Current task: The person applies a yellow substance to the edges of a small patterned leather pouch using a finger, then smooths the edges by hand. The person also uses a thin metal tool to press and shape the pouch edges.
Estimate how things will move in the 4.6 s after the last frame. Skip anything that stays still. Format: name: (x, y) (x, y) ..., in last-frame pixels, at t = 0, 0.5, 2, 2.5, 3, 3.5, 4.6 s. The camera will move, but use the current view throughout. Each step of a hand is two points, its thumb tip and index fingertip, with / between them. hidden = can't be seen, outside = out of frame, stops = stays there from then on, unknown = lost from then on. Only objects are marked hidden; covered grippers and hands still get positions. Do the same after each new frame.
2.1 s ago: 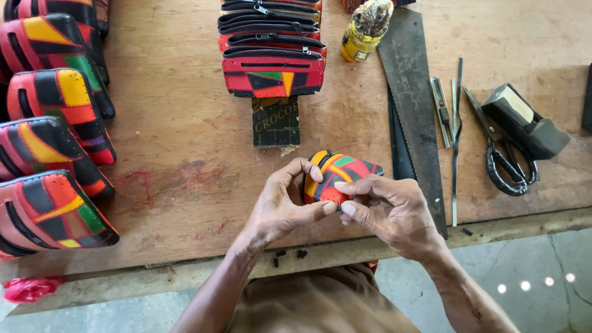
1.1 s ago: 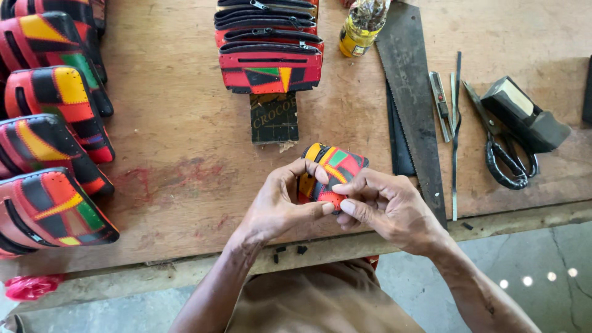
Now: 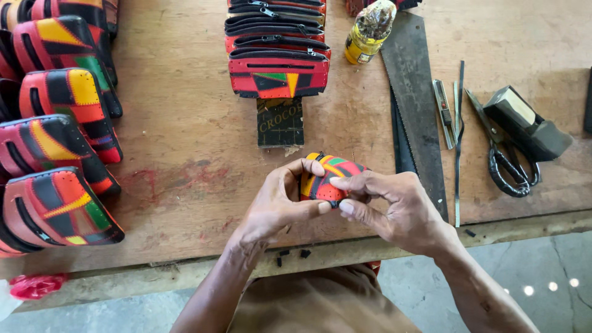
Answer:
patchwork leather pouch: (331, 178) (329, 177) (322, 165) (327, 172) (329, 176) stops
left hand: (327, 208)/(322, 173) (330, 207)/(322, 174) (327, 196)/(313, 153) (318, 205)/(313, 168) (318, 209)/(315, 177) (314, 212)/(314, 183) (313, 215)/(314, 194)
right hand: (345, 208)/(338, 183) (343, 208)/(340, 187) (339, 189)/(338, 155) (337, 206)/(329, 177) (338, 205)/(328, 192) (332, 212)/(324, 195) (330, 215)/(327, 206)

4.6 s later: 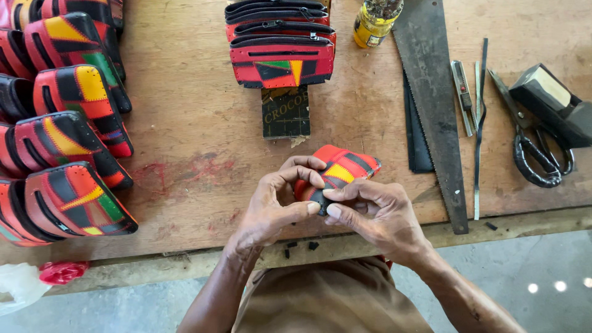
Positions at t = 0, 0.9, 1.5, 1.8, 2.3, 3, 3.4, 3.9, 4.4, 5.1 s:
patchwork leather pouch: (335, 174) (349, 160) (348, 151) (337, 167) (336, 180) (331, 204) (326, 209) (323, 211) (322, 216) (311, 211)
left hand: (317, 210)/(320, 189) (324, 195)/(332, 159) (324, 178)/(330, 152) (327, 188)/(332, 154) (336, 197)/(337, 166) (334, 207)/(330, 167) (315, 196)/(326, 169) (318, 197)/(328, 176) (317, 201)/(325, 179) (304, 198)/(317, 161)
right hand: (336, 210)/(333, 201) (339, 190)/(337, 169) (337, 176)/(332, 165) (350, 171)/(349, 148) (347, 196)/(343, 185) (339, 205)/(327, 175) (343, 186)/(338, 181) (340, 199)/(338, 189) (335, 200)/(335, 192) (333, 183)/(338, 153)

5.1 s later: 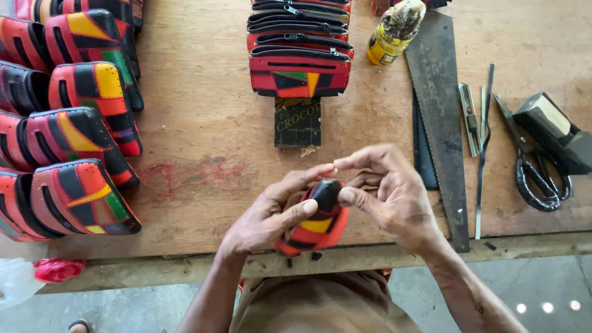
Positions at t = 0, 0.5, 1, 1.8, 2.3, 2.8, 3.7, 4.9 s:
patchwork leather pouch: (315, 217) (306, 181) (302, 180) (343, 185) (343, 185) (343, 185) (343, 185) (349, 182)
thin black leather strip: (487, 137) (487, 137) (487, 137) (487, 137) (525, 122) (477, 130) (460, 153) (462, 143)
thin leather strip with pale underside: (481, 162) (481, 162) (481, 162) (481, 162) (522, 121) (457, 124) (368, 144) (368, 144)
left hand: (317, 205)/(330, 169) (291, 162)/(285, 145) (288, 160)/(274, 144) (411, 187)/(401, 158) (529, 187)/(521, 151) (497, 123)/(478, 106) (468, 152)/(467, 139) (363, 191)/(363, 145)
right hand: (345, 192)/(351, 161) (359, 214)/(351, 186) (323, 217)/(333, 188) (488, 135)/(495, 131) (523, 112)/(532, 118) (481, 149)/(483, 143) (475, 175)/(465, 161) (474, 113)/(480, 102)

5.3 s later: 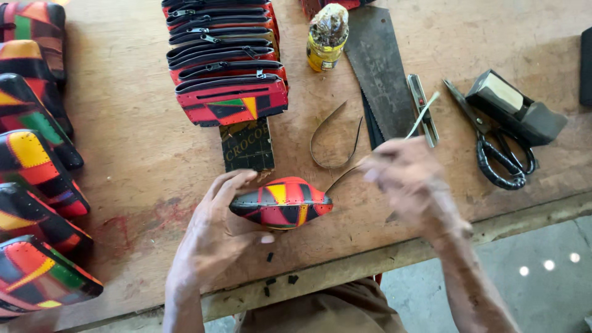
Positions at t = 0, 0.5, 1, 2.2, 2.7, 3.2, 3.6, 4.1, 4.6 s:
patchwork leather pouch: (281, 203) (293, 192) (267, 202) (294, 195) (295, 194) (297, 197) (297, 201) (301, 204) (304, 205)
thin black leather strip: (393, 148) (371, 167) (349, 184) (290, 227) (286, 226) (307, 225) (300, 231) (307, 237) (295, 255)
left hand: (270, 240)/(251, 175) (266, 222)/(256, 189) (241, 229)/(242, 200) (278, 223)/(284, 199) (277, 223)/(282, 201) (278, 231)/(285, 206) (278, 239)/(282, 217) (282, 235)/(278, 223) (288, 238)/(281, 227)
right hand: (373, 177)/(361, 162) (344, 181)/(343, 181) (353, 188)/(350, 172) (291, 231)/(302, 217) (292, 230)/(303, 218) (293, 232)/(313, 218) (299, 246)/(303, 222) (305, 253)/(315, 234) (303, 266)/(303, 258)

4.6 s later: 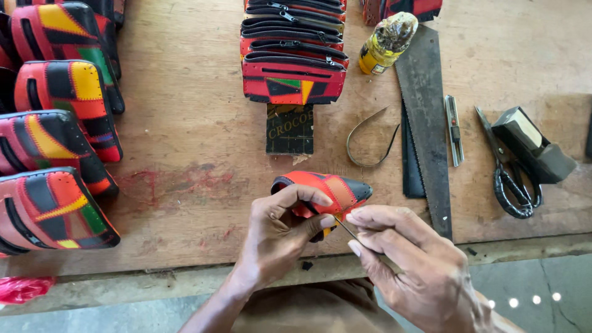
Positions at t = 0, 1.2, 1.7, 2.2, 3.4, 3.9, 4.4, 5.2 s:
patchwork leather pouch: (321, 199) (319, 196) (318, 195) (318, 196) (316, 199) (318, 201) (314, 202) (306, 207)
thin black leather strip: (351, 232) (367, 198) (382, 198) (377, 190) (360, 218) (354, 225) (341, 229) (305, 250)
left hand: (331, 219)/(325, 208) (339, 206)/(318, 202) (339, 198)/(316, 201) (334, 201)/(312, 204) (323, 232)/(294, 205) (319, 229)/(293, 207) (301, 236)/(288, 207) (285, 259)/(295, 222)
right hand: (356, 243)/(359, 235) (360, 201)/(367, 194) (380, 200)/(389, 206) (383, 189)/(391, 193) (352, 221)/(357, 217) (352, 229)/(354, 224) (346, 232)/(353, 233) (301, 258)/(301, 245)

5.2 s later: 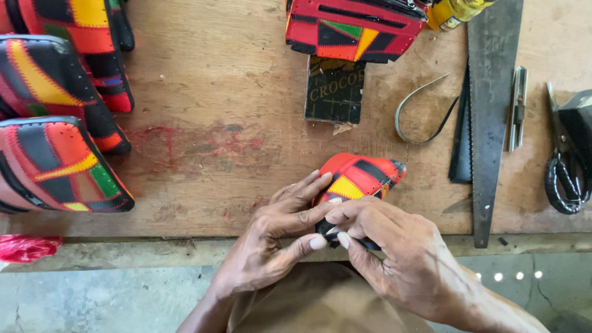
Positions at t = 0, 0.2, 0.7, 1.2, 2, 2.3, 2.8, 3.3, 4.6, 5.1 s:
patchwork leather pouch: (356, 188) (359, 184) (362, 178) (360, 178) (377, 169) (385, 166) (389, 165) (387, 165) (393, 169) (392, 167)
thin black leather strip: (350, 237) (347, 231) (364, 211) (363, 209) (391, 188) (399, 179) (397, 177) (400, 173) (422, 155) (421, 154)
left hand: (324, 243)/(338, 202) (324, 232)/(338, 197) (332, 231)/(344, 194) (335, 227)/(338, 177) (361, 217)/(369, 159) (370, 206)/(387, 153) (375, 196)/(383, 143) (371, 191)/(372, 136) (389, 181)/(395, 132) (385, 175)/(394, 130)
right hand: (345, 245)/(349, 232) (342, 235)/(351, 229) (359, 216)/(367, 206) (359, 214)/(366, 201) (391, 197)/(409, 181) (398, 186)/(415, 171) (397, 182)/(405, 168) (398, 178)/(409, 166) (423, 160)/(433, 148) (419, 158)/(428, 147)

